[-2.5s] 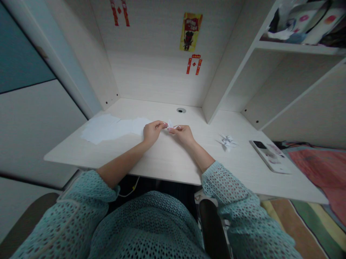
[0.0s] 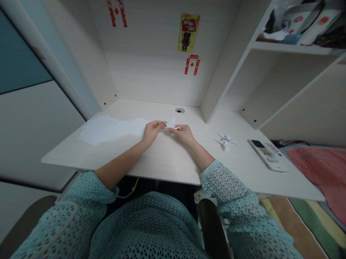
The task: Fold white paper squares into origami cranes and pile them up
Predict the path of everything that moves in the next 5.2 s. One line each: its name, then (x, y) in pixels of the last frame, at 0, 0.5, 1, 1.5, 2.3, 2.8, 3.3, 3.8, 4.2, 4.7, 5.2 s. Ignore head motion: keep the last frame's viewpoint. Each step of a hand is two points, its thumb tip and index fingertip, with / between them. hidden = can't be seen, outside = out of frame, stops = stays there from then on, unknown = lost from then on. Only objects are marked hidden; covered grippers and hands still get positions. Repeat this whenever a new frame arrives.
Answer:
left hand: (165, 123)/(166, 124) (167, 125)/(167, 126) (165, 123)/(166, 124) (170, 129)/(168, 129) (169, 132)/(168, 134) (172, 129)/(171, 133) (168, 128)/(169, 130) (168, 128)/(167, 132) (168, 124)/(168, 131) (168, 123)/(167, 129) (165, 121)/(166, 127)

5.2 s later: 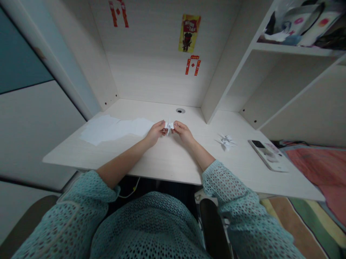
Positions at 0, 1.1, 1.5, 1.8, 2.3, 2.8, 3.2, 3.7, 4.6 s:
left hand: (166, 121)/(167, 127) (170, 126)/(168, 132) (169, 125)/(167, 130) (169, 125)/(168, 129) (168, 122)/(168, 130) (174, 130)/(172, 130) stops
right hand: (174, 125)/(174, 130) (173, 126)/(175, 132) (173, 125)/(173, 132) (173, 125)/(172, 131) (177, 125)/(174, 114) (178, 126)/(171, 120) (179, 126)/(171, 121) (175, 127)/(171, 122) (176, 126)/(172, 126)

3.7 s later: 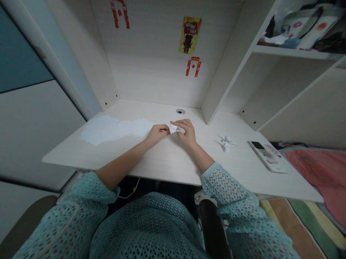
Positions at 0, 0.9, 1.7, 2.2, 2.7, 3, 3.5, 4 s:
white origami paper crane: (174, 129) (175, 130) (168, 123) (169, 126) (169, 127) (167, 127) (165, 129) (164, 129)
left hand: (173, 131)/(172, 132) (174, 132)/(173, 133) (166, 126)/(166, 127) (167, 129)/(167, 129) (169, 124)/(170, 130) (161, 118)/(164, 125) (165, 123)/(164, 127) (164, 124)/(164, 126)
right hand: (175, 128)/(171, 123) (176, 127)/(172, 126) (176, 124)/(171, 131) (171, 126)/(169, 131) (170, 127)/(169, 131) (169, 129)/(169, 134) (166, 133)/(167, 135) (165, 133)/(166, 136)

